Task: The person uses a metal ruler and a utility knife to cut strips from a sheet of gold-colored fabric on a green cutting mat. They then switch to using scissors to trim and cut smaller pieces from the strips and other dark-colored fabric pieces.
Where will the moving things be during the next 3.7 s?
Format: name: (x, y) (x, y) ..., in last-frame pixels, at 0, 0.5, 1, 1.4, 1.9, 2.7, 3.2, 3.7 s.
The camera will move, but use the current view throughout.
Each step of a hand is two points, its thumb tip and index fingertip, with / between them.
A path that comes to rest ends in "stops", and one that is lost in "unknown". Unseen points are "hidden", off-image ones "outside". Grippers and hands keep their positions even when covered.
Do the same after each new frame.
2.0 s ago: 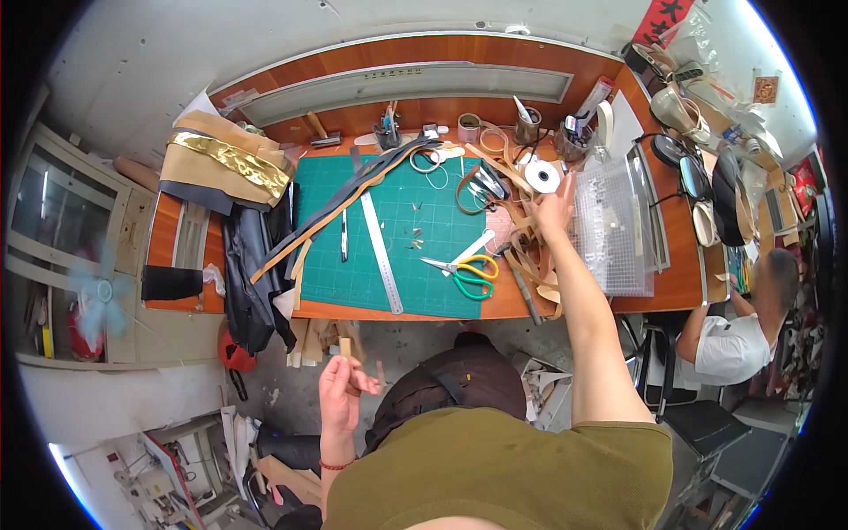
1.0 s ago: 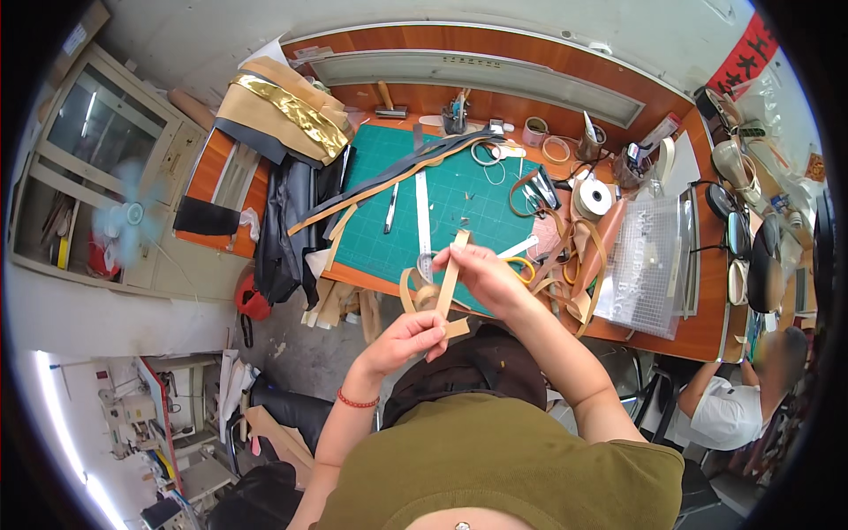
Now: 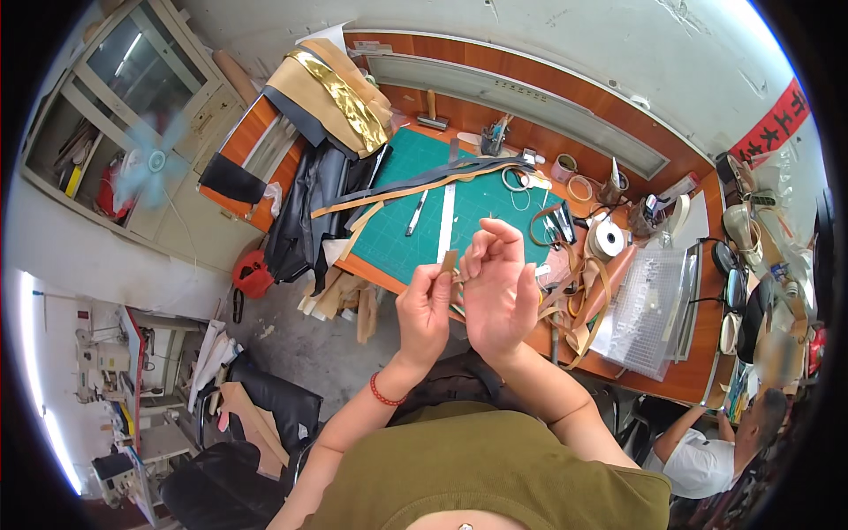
tan leather strip: (449, 265) (425, 270) (442, 316) (446, 325) (459, 313) (407, 322) (392, 310) (395, 280)
tan and brown leather strip: hidden hidden hidden hidden hidden (597, 273) (513, 199) (399, 313)
left hand: (447, 273)/(452, 278) (423, 282)/(432, 290) (438, 309)/(455, 301) (437, 316)/(456, 306) (442, 314)/(453, 310) (398, 318)/(406, 320) (386, 308)/(399, 308) (385, 296)/(405, 277)
right hand: (522, 271)/(479, 225) (454, 280)/(458, 272) (444, 296)/(464, 282) (444, 305)/(468, 293) (458, 290)/(478, 271) (560, 266)/(566, 261) (580, 165)/(570, 135) (400, 335)/(410, 339)

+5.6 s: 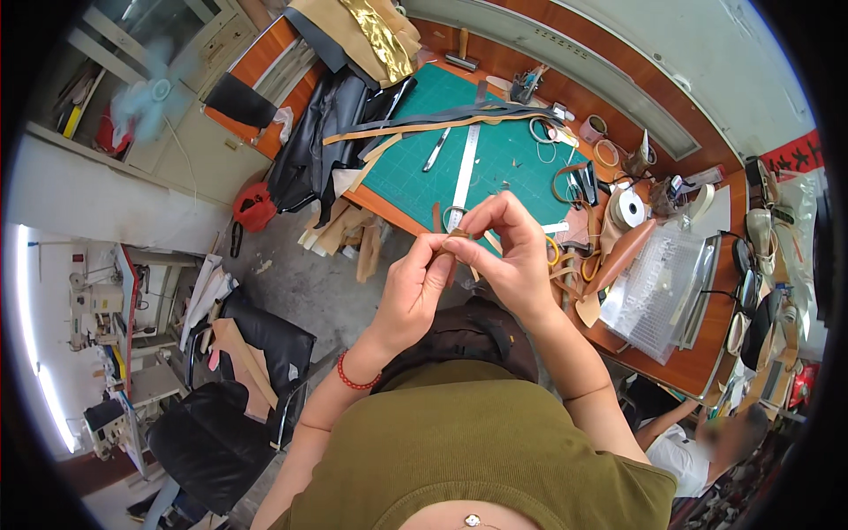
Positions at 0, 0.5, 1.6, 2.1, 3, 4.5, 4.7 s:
green and yellow scissors: (550, 249) (523, 240) (440, 285) (458, 277) (505, 306) (511, 290) (502, 279)
tan leather strip: (454, 241) (351, 309) (413, 222) (417, 218) (409, 279) (431, 264) (425, 241)
tan and brown leather strip: (457, 238) (432, 283) (413, 222) (417, 221) (416, 267) (429, 264) (422, 243)
left hand: (446, 255)/(456, 251) (327, 271)/(345, 276) (406, 238)/(408, 235) (406, 229)/(410, 230) (419, 286)/(411, 284) (423, 273)/(418, 270) (421, 244)/(420, 238)
right hand: (451, 249)/(468, 229) (533, 255)/(537, 244) (413, 322)/(441, 282) (437, 307)/(459, 303) (508, 347)/(528, 316) (508, 333)/(526, 318) (491, 324)/(496, 306)

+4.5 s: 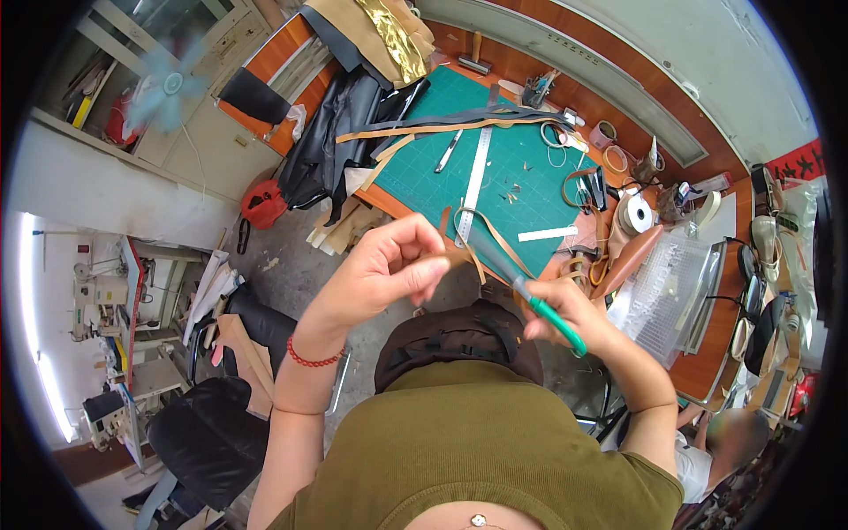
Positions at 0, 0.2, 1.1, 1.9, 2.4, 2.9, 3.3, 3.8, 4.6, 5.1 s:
green and yellow scissors: (525, 289) (516, 277) (489, 288) (558, 190) (641, 118) (587, 146) (600, 229) (591, 203) (499, 231) (519, 219)
tan leather strip: (448, 260) (442, 237) (458, 231) (485, 258) (487, 191) (459, 140) (446, 127) stops
tan and brown leather strip: (448, 258) (442, 237) (463, 232) (505, 238) (511, 156) (486, 114) hidden hidden hidden hidden
brown leather strip: (564, 189) (564, 189) (564, 189) (564, 189) (564, 189) (564, 189) (564, 189) (576, 195) (405, 267) (442, 295)
left hand: (442, 266)/(436, 264) (441, 238)/(439, 232) (462, 236)/(459, 226) (508, 240)/(502, 236) (389, 215)/(384, 218) (423, 143)/(419, 119) (440, 260)/(441, 245) (495, 237)/(497, 235) (330, 210)/(340, 235) (358, 283)/(378, 309)
right hand: (521, 330)/(538, 317) (506, 320)/(509, 304) (461, 329)/(487, 299) (510, 218)/(521, 199) (616, 114)/(622, 116) (587, 153)/(597, 149) (607, 238)/(613, 231) (575, 207)/(585, 200) (495, 245)/(508, 235) (502, 235)/(509, 226)

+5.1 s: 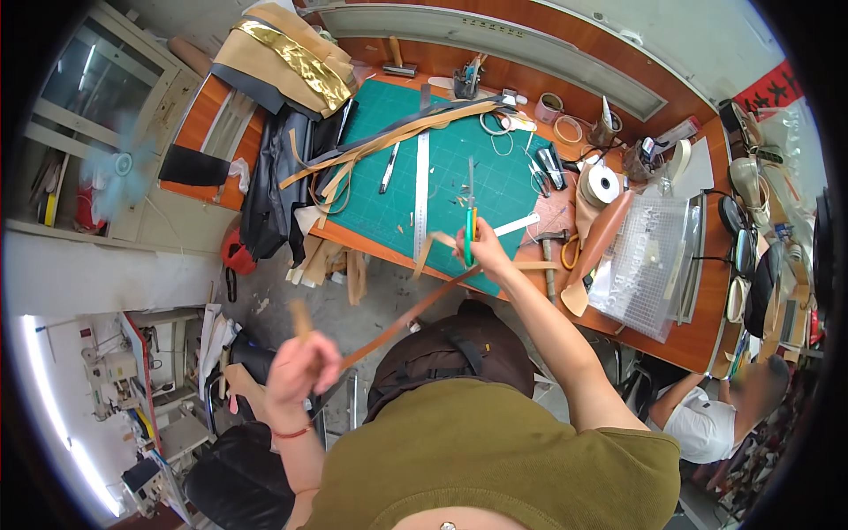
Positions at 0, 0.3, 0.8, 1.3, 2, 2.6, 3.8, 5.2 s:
green and yellow scissors: (470, 223) (459, 238) (604, 234) (434, 256) (438, 258) (454, 254) (407, 296) (465, 328)
tan leather strip: (448, 241) (441, 293) (449, 301) (397, 262) (385, 279) (387, 309) (334, 279) (369, 317)
brown leather strip: (398, 325) (410, 257) (311, 281) (351, 250) (375, 268) (407, 303) (357, 261) (389, 301)
left hand: (304, 340)/(330, 357) (411, 273)/(431, 276) (313, 288)/(336, 292) (351, 267)/(376, 258) (394, 291)/(399, 285) (391, 312)/(413, 273) (334, 283)/(345, 288) (360, 315)/(354, 320)
right hand: (456, 243)/(462, 232) (442, 284)/(446, 261) (605, 275)/(584, 267) (406, 295)/(401, 285) (402, 294)/(419, 260) (394, 301)/(410, 271) (390, 325)/(387, 295) (477, 357)/(477, 346)

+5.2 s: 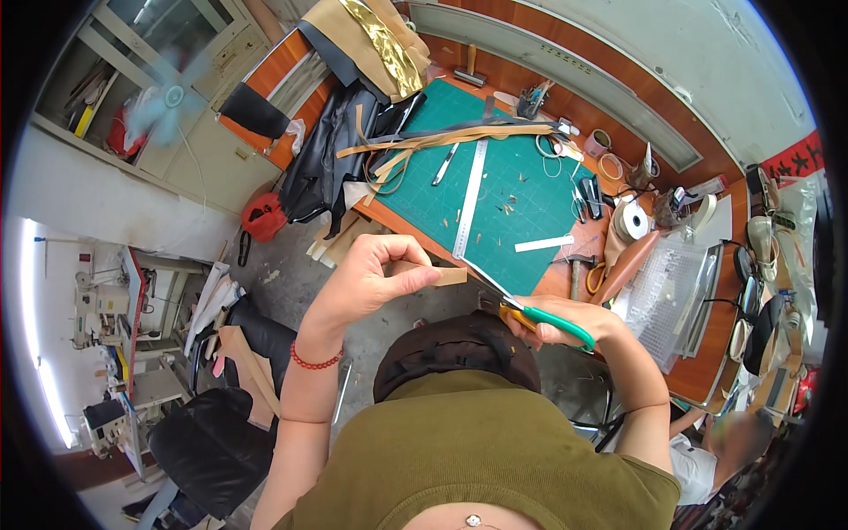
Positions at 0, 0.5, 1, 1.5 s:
green and yellow scissors: (522, 309) (515, 319) (515, 323) (522, 261)
tan leather strip: (448, 276) (443, 288) (444, 289) (314, 250)
brown leather strip: (448, 276) (443, 288) (444, 289) (314, 250)
left hand: (435, 274)/(424, 280) (430, 287)/(421, 289) (431, 287)/(422, 288) (320, 237)/(321, 277)
right hand: (537, 331)/(524, 331) (524, 351)/(528, 337) (514, 359)/(532, 339) (520, 262)/(512, 267)

